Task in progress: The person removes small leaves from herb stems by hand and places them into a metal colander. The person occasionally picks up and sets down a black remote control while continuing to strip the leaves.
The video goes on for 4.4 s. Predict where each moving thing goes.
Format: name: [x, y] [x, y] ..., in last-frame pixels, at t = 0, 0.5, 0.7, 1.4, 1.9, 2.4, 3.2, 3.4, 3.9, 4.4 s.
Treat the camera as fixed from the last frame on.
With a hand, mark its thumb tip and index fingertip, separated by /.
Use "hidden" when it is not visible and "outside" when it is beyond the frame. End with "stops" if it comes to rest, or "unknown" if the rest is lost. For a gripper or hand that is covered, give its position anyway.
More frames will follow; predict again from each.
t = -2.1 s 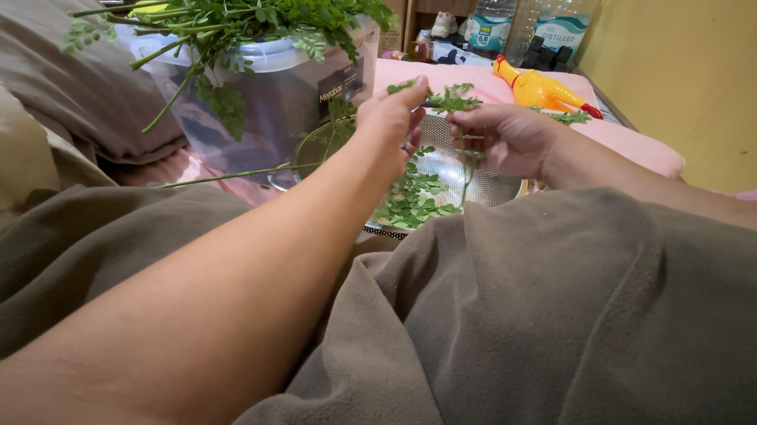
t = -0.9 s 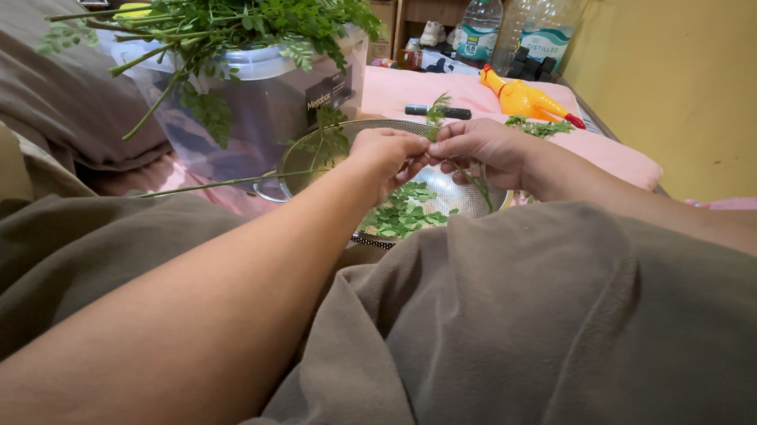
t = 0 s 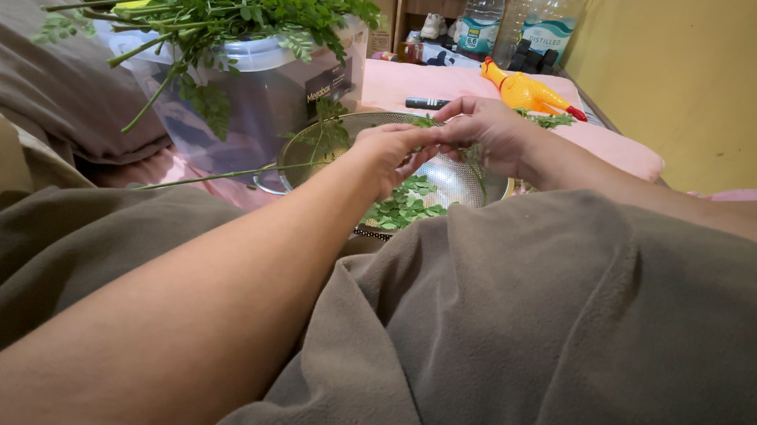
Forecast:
thin leafy herb sprig: [459, 144] [461, 135] [461, 134] [480, 119] [473, 121] [460, 129] [456, 129] [456, 130] [458, 153] [430, 151]
left hand: [431, 134]/[424, 132] [431, 120]/[423, 121] [429, 123]/[422, 125] [415, 122]/[408, 123] [391, 115]/[405, 131] [382, 100]/[383, 98] [426, 122]/[419, 120] [428, 118]/[417, 121] [429, 152]/[426, 143] [426, 160]/[419, 155]
right hand: [441, 129]/[440, 119] [443, 116]/[445, 105] [444, 116]/[447, 104] [477, 105]/[485, 104] [474, 110]/[476, 112] [458, 120]/[458, 113] [455, 118]/[452, 107] [451, 119]/[450, 105] [429, 157]/[434, 129] [432, 158]/[430, 128]

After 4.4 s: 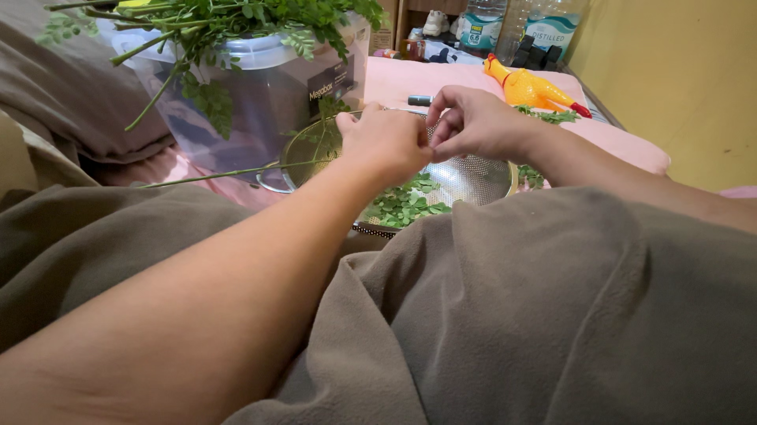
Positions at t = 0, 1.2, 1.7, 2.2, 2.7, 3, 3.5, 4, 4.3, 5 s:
thin leafy herb sprig: [433, 149] [428, 121] [478, 91] [449, 105] [436, 125] [526, 113] hidden hidden hidden hidden
small herb leaf cluster: hidden hidden hidden hidden hidden hidden [429, 135] [434, 133] [451, 127] [446, 121]
left hand: [428, 158]/[421, 152] [432, 114]/[427, 119] [386, 96]/[392, 107] [453, 142]/[441, 147] [449, 140]/[436, 150] [438, 151]/[440, 157] [430, 140]/[421, 115] [436, 144]/[421, 118] [424, 143]/[422, 136] [448, 154]/[436, 154]
right hand: [435, 156]/[432, 126] [440, 113]/[438, 109] [485, 71]/[457, 70] [471, 70]/[452, 80] [445, 110]/[442, 111] [530, 90]/[532, 99] [447, 115]/[443, 116] [448, 119]/[446, 108] [471, 105]/[472, 95] [468, 100]/[467, 92]

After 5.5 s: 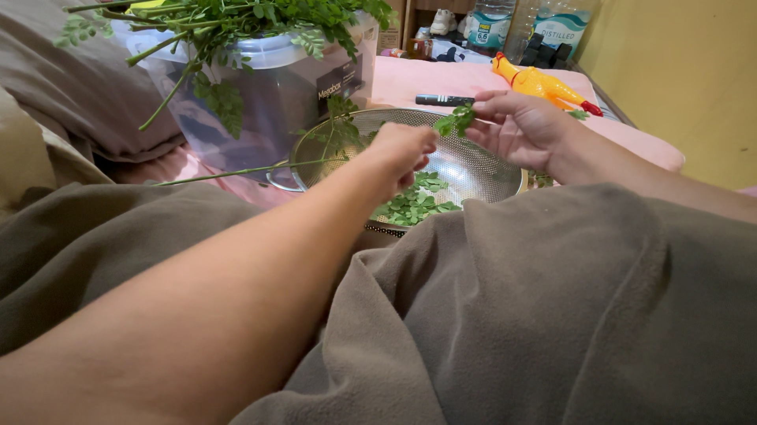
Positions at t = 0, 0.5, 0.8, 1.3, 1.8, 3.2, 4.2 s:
small herb leaf cluster: [455, 120] [456, 141] [460, 150] [469, 147] [473, 139] [472, 146] [469, 144]
left hand: [435, 141]/[434, 153] [443, 123]/[432, 125] [425, 133]/[416, 138] [422, 124]/[404, 132] [427, 122]/[419, 121] [443, 119]/[433, 119] [431, 104]/[429, 113]
right hand: [480, 105]/[477, 99] [454, 106]/[439, 105] [443, 127]/[437, 119] [454, 127]/[458, 119] [465, 111]/[465, 100] [455, 119]/[452, 96] [453, 119]/[447, 96]

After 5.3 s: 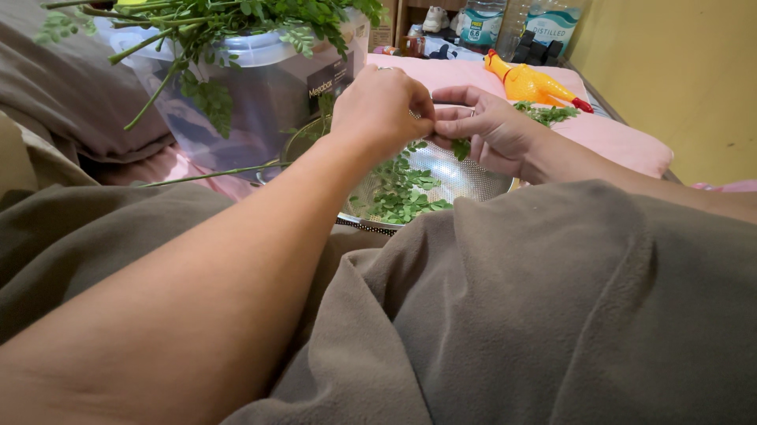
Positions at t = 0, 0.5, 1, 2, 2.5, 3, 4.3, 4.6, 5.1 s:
small herb leaf cluster: [460, 146] [459, 148] [453, 142] [434, 138] [440, 147] [426, 160] [443, 144] stops
left hand: [424, 128]/[428, 118] [424, 129]/[426, 125] [416, 103]/[405, 103] [423, 120]/[422, 112] [401, 124]/[399, 120] [419, 141]/[418, 137] [425, 129]/[419, 124] [413, 118]/[409, 114] [431, 126]/[422, 119]
right hand: [441, 122]/[436, 94] [443, 128]/[437, 95] [447, 118]/[445, 88] [442, 120]/[434, 94] [443, 134]/[440, 101] [431, 148]/[425, 108] [441, 128]/[432, 95] [443, 131]/[434, 97] [444, 122]/[438, 92]

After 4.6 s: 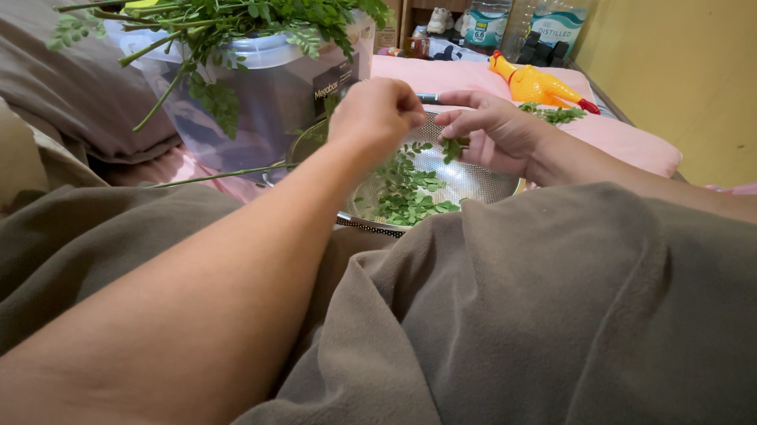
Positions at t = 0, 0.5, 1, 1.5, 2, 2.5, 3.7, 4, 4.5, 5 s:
small herb leaf cluster: [452, 148] [447, 145] [445, 140] [437, 139] hidden hidden hidden hidden hidden hidden
left hand: [419, 120]/[415, 116] [437, 128]/[428, 121] [418, 114]/[413, 115] [402, 95]/[396, 103] [399, 104]/[391, 109] [413, 112]/[404, 117] [427, 104]/[425, 95] [432, 111]/[424, 101] [451, 110]/[439, 110] [575, 194]/[554, 176]
right hand: [449, 133]/[440, 99] [450, 124]/[443, 95] [450, 129]/[443, 98] [451, 127]/[447, 102] [453, 131]/[453, 103] [445, 113]/[435, 126] [439, 97]/[444, 107] [439, 106]/[445, 111] [509, 101]/[517, 112] [565, 186]/[582, 186]

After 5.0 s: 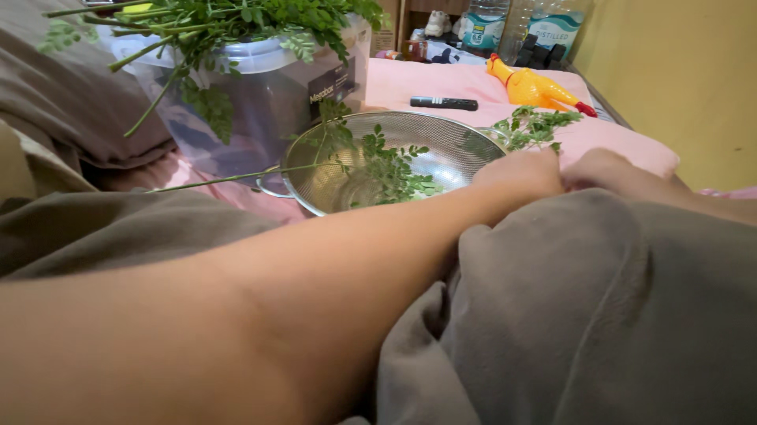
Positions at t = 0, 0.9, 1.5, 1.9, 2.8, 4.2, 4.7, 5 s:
large branching herb sprig: [530, 130] [463, 42] [365, 83] [369, 99] [381, 96] [417, 103] [405, 92] [408, 86]
metal mesh colander: [396, 171] [396, 171] [396, 171] [396, 171] [419, 180] [411, 185] stops
left hand: [569, 196]/[548, 177] [419, 60]/[416, 58] [366, 80]/[370, 92] [374, 110]/[377, 103] [401, 113]/[389, 115] [406, 128]/[399, 105] [388, 119]/[377, 98] [392, 112]/[384, 98]
right hand: [559, 186]/[576, 186] [481, 52]/[469, 56] [382, 132]/[368, 141] [419, 122]/[416, 119] [506, 104]/[508, 114] [423, 127]/[417, 118] [408, 137]/[398, 130] [405, 134]/[403, 131]

